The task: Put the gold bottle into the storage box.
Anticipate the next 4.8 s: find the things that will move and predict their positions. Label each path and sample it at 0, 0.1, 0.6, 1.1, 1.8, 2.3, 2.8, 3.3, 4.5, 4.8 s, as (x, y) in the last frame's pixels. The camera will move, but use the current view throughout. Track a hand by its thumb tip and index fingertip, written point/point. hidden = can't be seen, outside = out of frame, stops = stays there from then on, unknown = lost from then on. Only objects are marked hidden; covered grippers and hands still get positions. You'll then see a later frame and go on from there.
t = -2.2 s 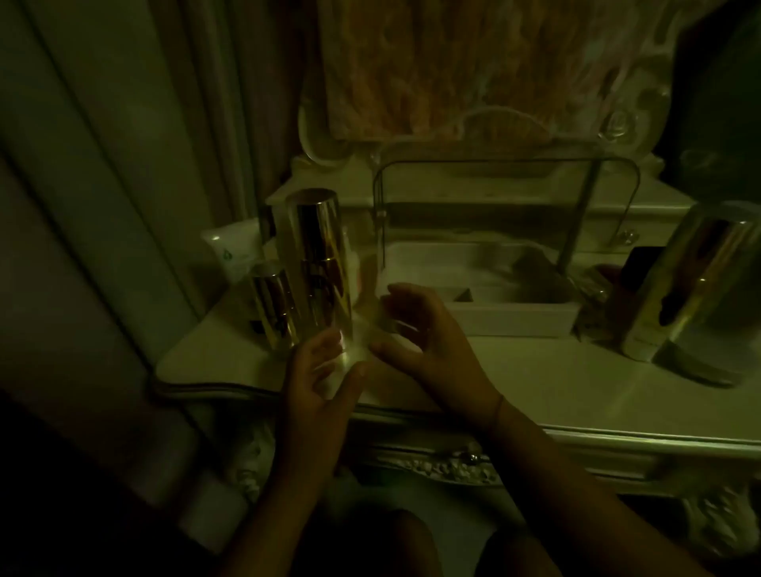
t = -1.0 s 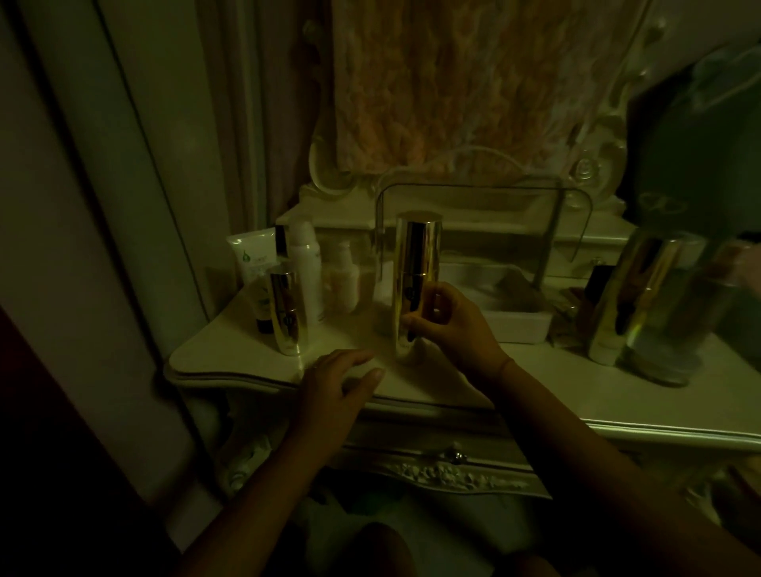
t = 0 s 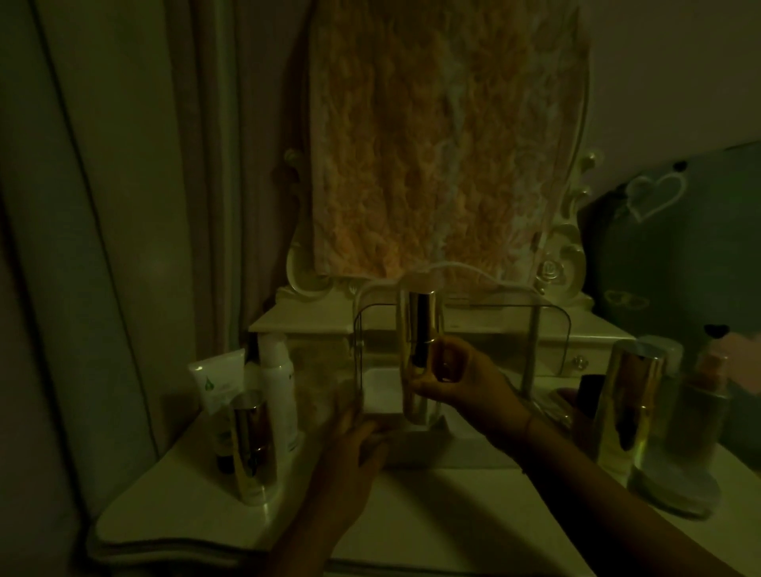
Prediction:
tall gold bottle: (421, 351) (414, 353) (406, 356) (393, 350) stops
medium gold bottle: (628, 413) (628, 413) (628, 413) (628, 413) (628, 413) (628, 413) (628, 414) (626, 421) (432, 365) (433, 355)
right hand: (413, 385)/(420, 347) (410, 390)/(413, 349) (401, 387)/(404, 351) (385, 374)/(391, 346) (460, 391)/(476, 351) (622, 434)/(650, 413) (613, 431)/(629, 407) (604, 437)/(613, 414) (419, 383)/(430, 350) (418, 371)/(428, 346)

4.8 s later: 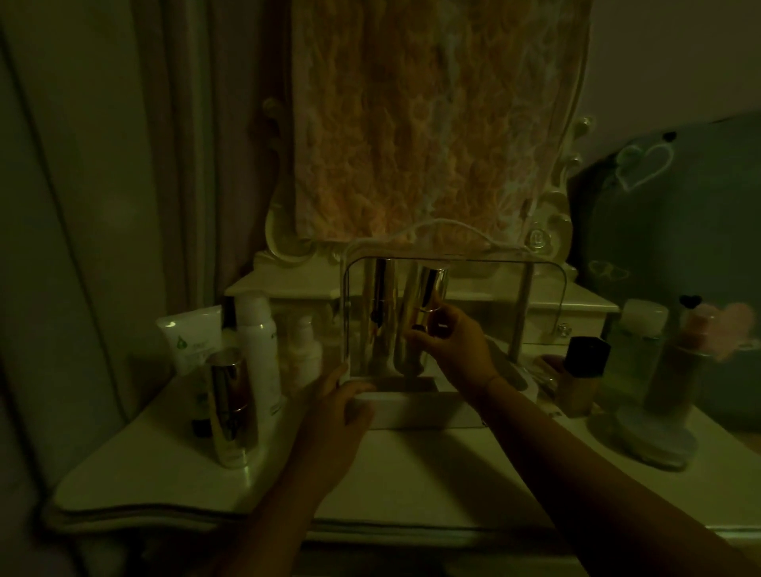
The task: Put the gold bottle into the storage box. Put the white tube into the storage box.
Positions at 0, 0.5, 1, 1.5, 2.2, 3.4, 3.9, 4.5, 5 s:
medium gold bottle: (423, 316) (409, 319) (408, 319) (406, 318) (399, 319) (400, 310) stops
small gold bottle: (233, 408) (233, 408) (233, 408) (233, 408) (233, 408) (233, 408) (233, 408) (232, 404) (350, 387)
left hand: (371, 396)/(377, 379) (371, 396)/(380, 383) (371, 397)/(379, 385) (372, 398)/(380, 386) (373, 397)/(378, 383) (327, 367)/(354, 378) (284, 438)/(287, 428) (236, 438)/(227, 393) (344, 414)/(343, 380)
right hand: (408, 333)/(418, 309) (402, 336)/(411, 311) (401, 346)/(407, 316) (385, 361)/(392, 332) (377, 358)/(384, 334) (308, 361)/(331, 332) (304, 368)/(325, 345) (225, 424)/(228, 392) (341, 402)/(334, 375)

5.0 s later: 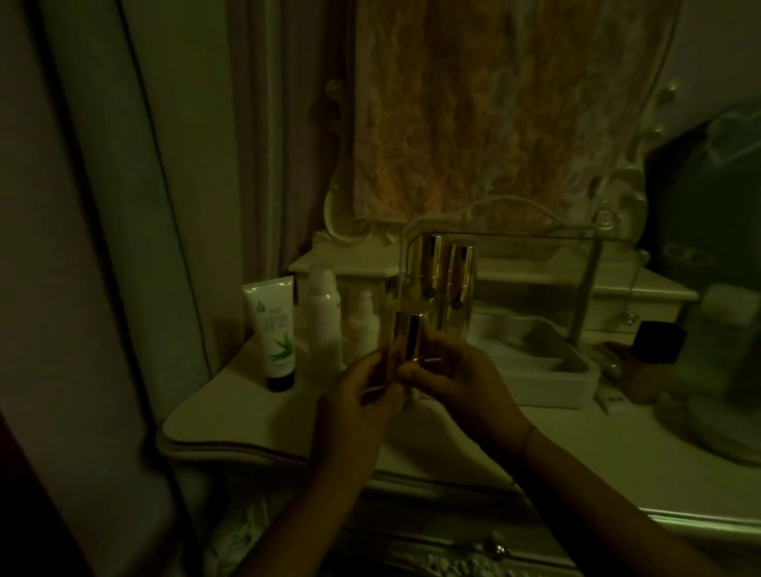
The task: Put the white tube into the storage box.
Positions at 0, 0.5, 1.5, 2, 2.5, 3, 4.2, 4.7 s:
small gold bottle: (410, 355) (463, 301) (452, 312) (452, 317) stops
slim white tube: (610, 397) (610, 397) (610, 397) (610, 397) (610, 397) hidden (635, 430) (633, 430)
left hand: (403, 379)/(405, 346) (429, 379)/(423, 344) (418, 371)/(416, 343) (420, 370)/(416, 343) (418, 370)/(419, 343) (416, 373)/(414, 348) stops
right hand: (402, 368)/(395, 342) (459, 300)/(463, 279) (441, 311)/(454, 293) (442, 319)/(449, 310) (442, 325)/(445, 322) (582, 394)/(602, 373) (642, 460)/(665, 460) (635, 443)/(652, 449)

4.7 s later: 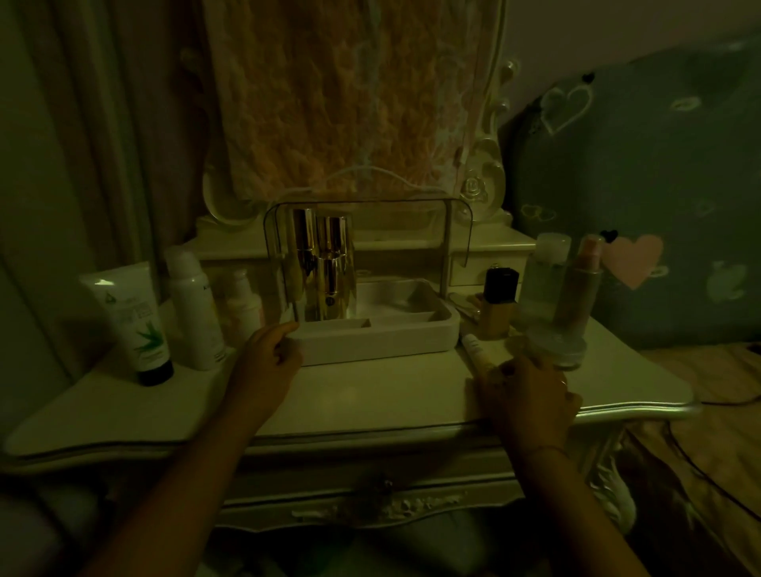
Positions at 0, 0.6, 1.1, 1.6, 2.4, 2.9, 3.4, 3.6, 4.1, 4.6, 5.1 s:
slim white tube: (480, 359) (481, 339) (373, 295) (309, 277) (295, 288) (296, 266) (304, 278) stops
left hand: (296, 342)/(296, 318) (295, 342)/(296, 319) (297, 343)/(297, 318) (298, 339)/(296, 315) (299, 348)/(291, 314) (299, 348)/(291, 315) (300, 344)/(294, 313) (300, 345)/(295, 313) (299, 345)/(293, 312) (299, 344)/(295, 313) (309, 352)/(302, 315)
right hand: (484, 369)/(499, 372) (490, 328)/(491, 323) (379, 268)/(383, 274) (324, 223)/(319, 229) (295, 248)/(302, 249) (301, 220)/(302, 224) (311, 237)/(309, 237) (312, 239)/(311, 238) (310, 239)/(308, 237) (318, 238)/(317, 235) (388, 338)/(384, 313)

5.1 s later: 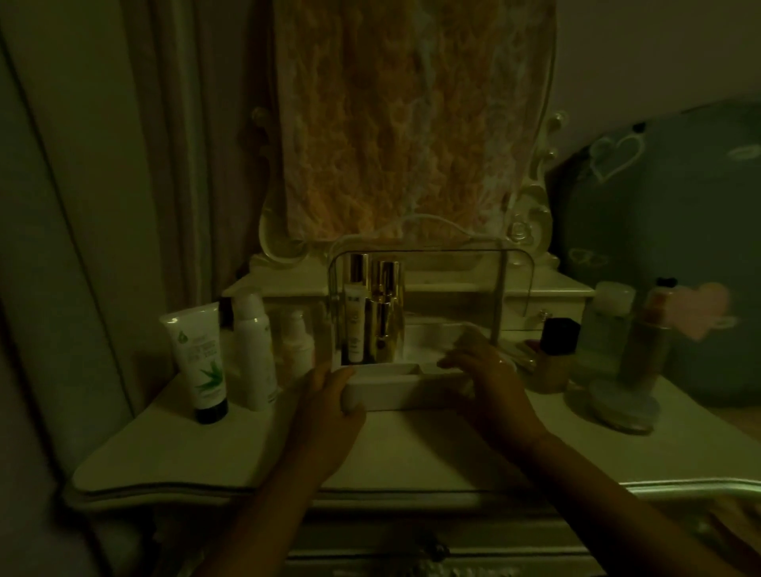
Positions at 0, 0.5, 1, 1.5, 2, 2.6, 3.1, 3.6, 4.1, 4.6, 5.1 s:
white aloe tube with dark cap: (200, 363) (200, 363) (200, 363) (198, 357) (206, 365) (341, 387) (409, 376) (409, 377) (415, 373) (433, 309) (421, 317)
left hand: (360, 397)/(353, 359) (425, 416)/(418, 363) (415, 404)/(404, 351) (241, 383)/(177, 363) (230, 382)/(206, 369) (358, 411)/(340, 386) (422, 400)/(406, 372) (356, 392)/(366, 365) (359, 385)/(366, 365) (365, 382)/(371, 365) (366, 383)/(370, 365)
right hand: (442, 388)/(438, 360) (454, 413)/(450, 363) (455, 413)/(449, 364) (454, 416)/(450, 365) (454, 420)/(450, 366) (456, 416)/(452, 368) (455, 413)/(449, 364) (408, 397)/(411, 368) (415, 397)/(408, 369) (427, 332)/(425, 307) (420, 338)/(421, 323)

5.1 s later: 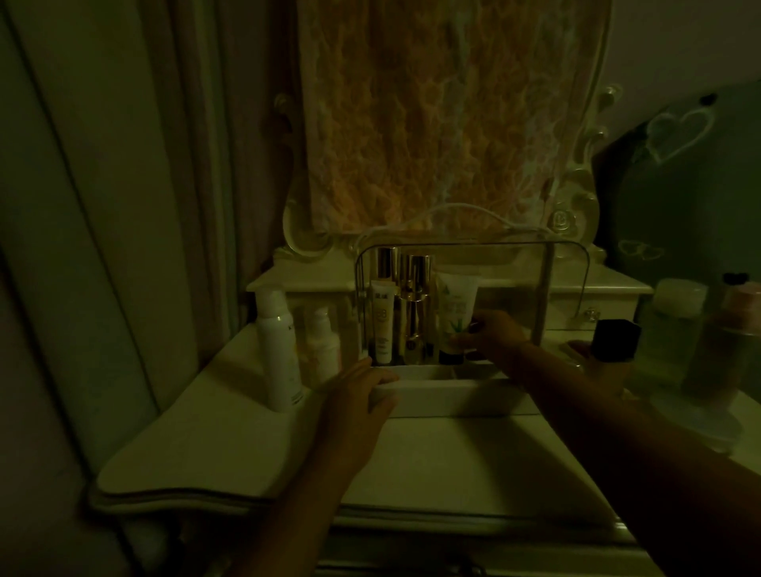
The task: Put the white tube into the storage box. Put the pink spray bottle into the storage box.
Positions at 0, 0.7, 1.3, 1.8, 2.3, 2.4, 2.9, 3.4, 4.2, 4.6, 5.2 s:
pink spray bottle: (725, 345) (725, 345) (725, 345) (725, 345) (728, 348) (727, 348) (756, 336) (651, 332) (462, 310) (446, 319) (446, 321)
left hand: (395, 388)/(399, 368) (393, 388)/(398, 368) (396, 392)/(400, 366) (415, 397)/(418, 371) (441, 399)/(446, 366) (441, 400)/(447, 366) (441, 399)/(450, 368) (444, 400)/(450, 361) (433, 402)/(436, 360) stops
right hand: (453, 339)/(453, 322) (454, 334)/(455, 319) (529, 383)/(527, 348) (714, 374)/(743, 361) (708, 361)/(727, 350) (703, 362)/(721, 349) (725, 350)/(744, 332) (635, 357)/(645, 322) (450, 321)/(466, 298) (436, 332)/(450, 311) (442, 341)/(452, 324)

